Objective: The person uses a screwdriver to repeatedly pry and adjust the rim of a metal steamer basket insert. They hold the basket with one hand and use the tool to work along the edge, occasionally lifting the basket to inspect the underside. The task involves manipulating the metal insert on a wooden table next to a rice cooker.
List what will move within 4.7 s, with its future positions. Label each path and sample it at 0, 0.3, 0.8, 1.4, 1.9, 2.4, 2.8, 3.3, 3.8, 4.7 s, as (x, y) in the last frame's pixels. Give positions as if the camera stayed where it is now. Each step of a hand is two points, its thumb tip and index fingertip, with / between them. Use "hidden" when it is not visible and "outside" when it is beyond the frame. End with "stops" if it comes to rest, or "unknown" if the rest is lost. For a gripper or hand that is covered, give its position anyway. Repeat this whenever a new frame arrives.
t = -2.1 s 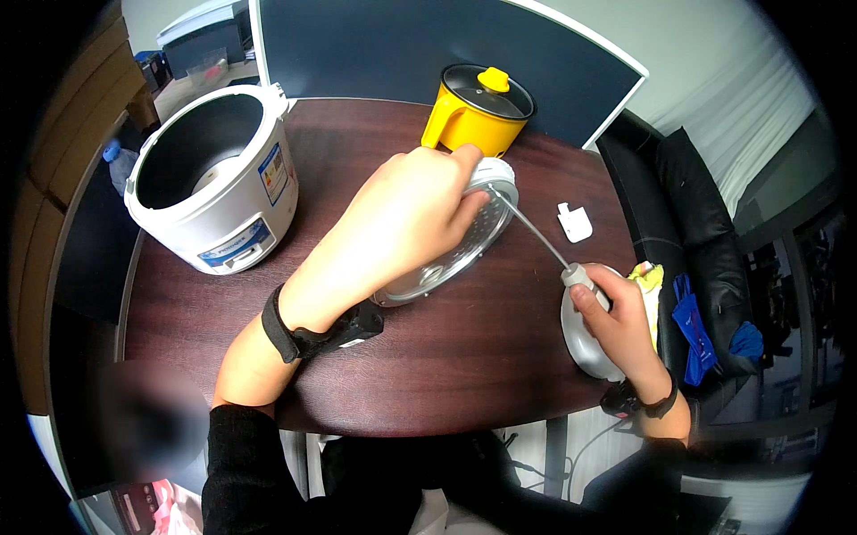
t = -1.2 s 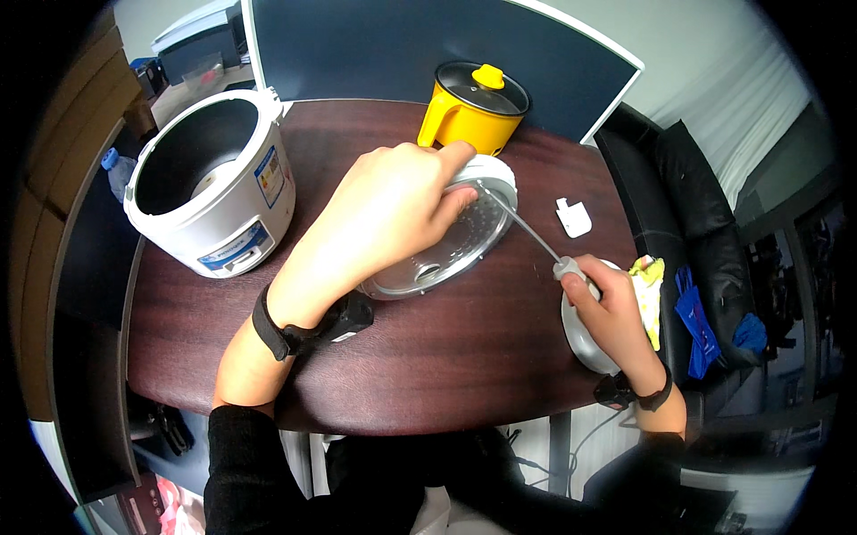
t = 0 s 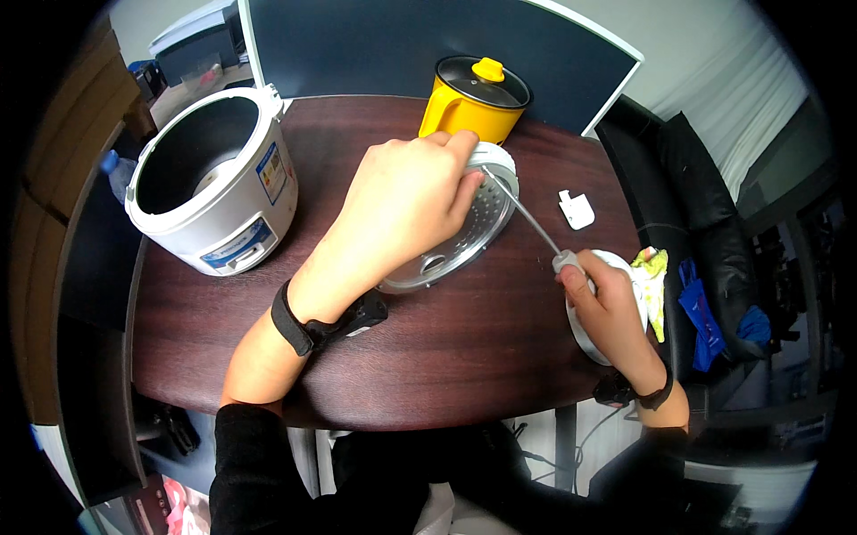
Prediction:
gray-handled screwdriver: (558, 251) (559, 253) (545, 263) (535, 265) (530, 275) (583, 248) (568, 253) (529, 272) (556, 260) (506, 272)
right hand: (559, 271)/(562, 286) (557, 270)/(568, 284) (556, 269)/(541, 301) (548, 268)/(531, 307) (547, 276)/(526, 317) (578, 267)/(603, 263) (567, 268)/(577, 276) (542, 273)/(520, 312) (559, 272)/(570, 290) (510, 277)/(497, 315)

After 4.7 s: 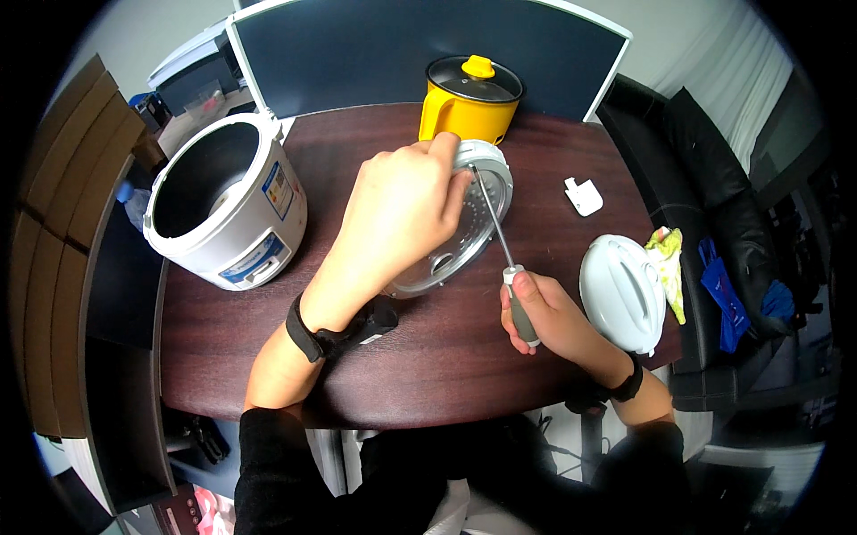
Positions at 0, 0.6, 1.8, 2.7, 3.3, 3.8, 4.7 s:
round dimpled metal insert with white rim: (449, 225) (444, 222) (447, 225) (462, 214) (497, 219) (502, 220) (484, 189)
gray-handled screwdriver: (512, 265) (515, 258) (539, 259) (572, 198) (593, 194) (594, 201) (575, 149)
left hand: (464, 178)/(447, 156) (456, 173)/(442, 142) (462, 179)/(449, 148) (466, 174)/(443, 157) (469, 174)/(455, 173) (498, 203)/(490, 165) (497, 165)/(487, 137)
right hand: (515, 269)/(506, 308) (527, 261)/(512, 301) (551, 256)/(548, 307) (549, 214)/(543, 223) (565, 210)/(569, 200) (562, 220)/(565, 209) (558, 177)/(563, 163)

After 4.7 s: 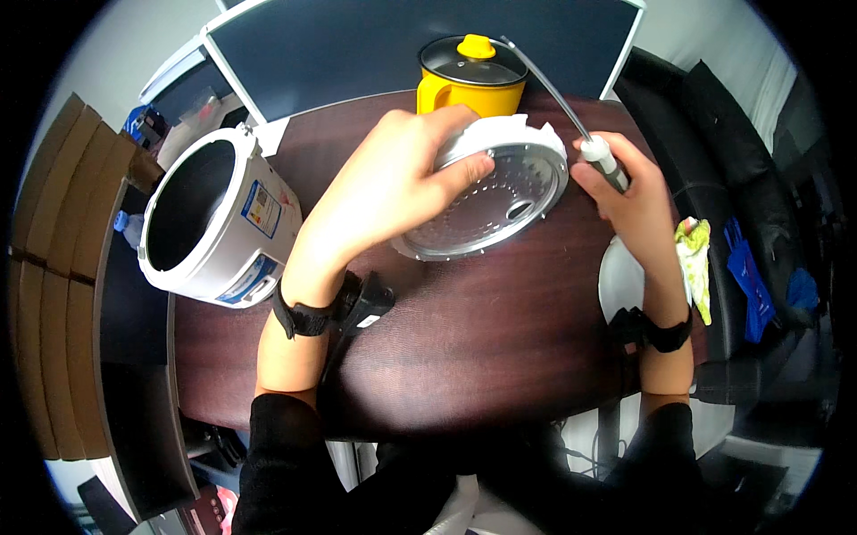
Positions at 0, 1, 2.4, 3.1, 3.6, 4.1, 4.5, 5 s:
round dimpled metal insert with white rim: (479, 194) (449, 190) (457, 192) stops
gray-handled screwdriver: (588, 138) (588, 204) (594, 216) (582, 222) (565, 247) (557, 253) (575, 254) (586, 227)
left hand: (492, 165)/(480, 130) (467, 152)/(452, 125) (476, 154)/(458, 125) (477, 148)/(456, 127) (479, 149)/(459, 123) (483, 152)/(465, 126) (479, 146)/(461, 127) (483, 151)/(468, 127)
right hand: (569, 172)/(574, 154) (595, 233)/(611, 207) (597, 246)/(611, 225) (585, 246)/(595, 263) (587, 242)/(558, 293) (582, 243)/(546, 297) (585, 262)/(568, 294) (585, 248)/(595, 246)

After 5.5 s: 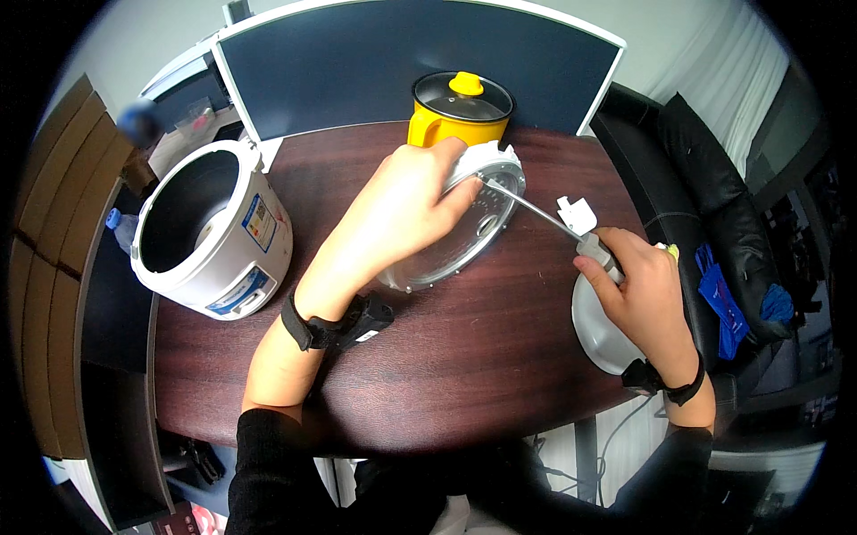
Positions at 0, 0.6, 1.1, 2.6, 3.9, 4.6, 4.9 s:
gray-handled screwdriver: (580, 238) (593, 229) (552, 266) (549, 259) (557, 253) (542, 258) (564, 246)
left hand: (475, 183)/(459, 167) (478, 185)/(460, 170) (478, 186)/(460, 165) (477, 182)/(460, 155) (475, 183)/(463, 145) stops
right hand: (576, 263)/(595, 241) (589, 253)/(608, 233) (567, 264)/(548, 305) (553, 262)/(550, 292) (550, 269)/(570, 278) (543, 262)/(546, 289) (556, 262)/(581, 267)

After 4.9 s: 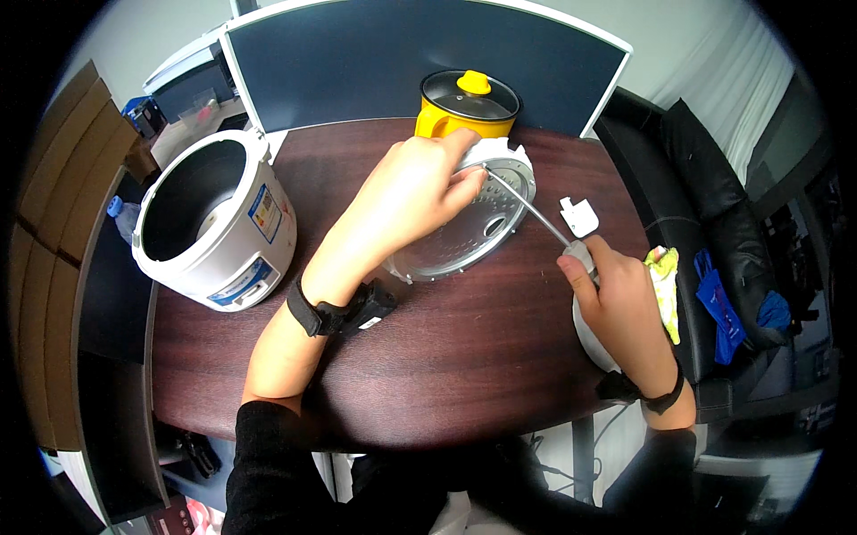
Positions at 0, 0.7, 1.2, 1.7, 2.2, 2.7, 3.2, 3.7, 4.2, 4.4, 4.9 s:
gray-handled screwdriver: (568, 245) (554, 260) (568, 251) (576, 248) (546, 264) (576, 244) (531, 272) (585, 251) (558, 262) (544, 275) (579, 253)
left hand: (480, 178)/(472, 143) (481, 179)/(472, 147) (487, 181)/(481, 147) (489, 186)/(476, 156) (479, 178)/(474, 144) (487, 185)/(483, 151) (485, 181)/(480, 145) (493, 187)/(490, 152) (488, 185)/(482, 155) (490, 186)/(485, 153) (494, 188)/(489, 152)
right hand: (560, 260)/(584, 265) (560, 256)/(550, 296) (562, 265)/(571, 278) (568, 261)/(584, 273) (561, 257)/(544, 304) (569, 260)/(587, 264) (547, 263)/(520, 306) (575, 269)/(601, 267) (564, 261)/(556, 296) (556, 270)/(534, 310) (567, 272)/(596, 273)

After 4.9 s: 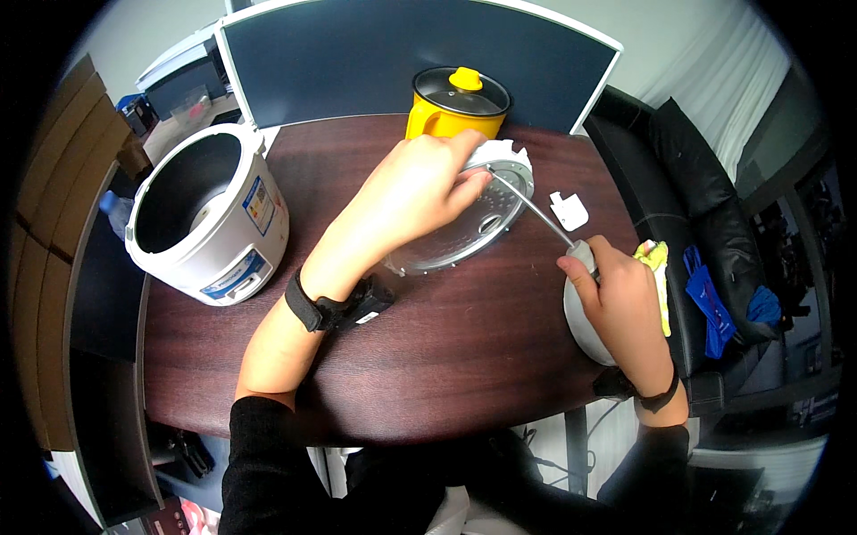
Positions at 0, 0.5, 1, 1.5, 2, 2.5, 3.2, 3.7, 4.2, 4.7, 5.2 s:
gray-handled screwdriver: (570, 243) (563, 243) (532, 254) (572, 229) (572, 224) (557, 234) (541, 255) (533, 261) (527, 254) (576, 217) (573, 216)
left hand: (487, 179)/(481, 145) (476, 183)/(470, 148) (472, 175)/(465, 141) (473, 179)/(467, 143) (476, 182)/(462, 146) (481, 172)/(456, 140) (475, 176)/(461, 143) (464, 182)/(460, 141) (466, 172)/(455, 140) (472, 165)/(452, 148) (429, 159)/(442, 127)
right hand: (559, 262)/(587, 263) (556, 254)/(573, 273) (539, 253)/(527, 290) (569, 247)/(589, 237) (567, 244)/(587, 229) (552, 252)/(568, 251) (546, 263)/(541, 285) (549, 250)/(529, 300) (546, 244)/(525, 294) (577, 221)/(560, 244) (558, 223)/(552, 240)

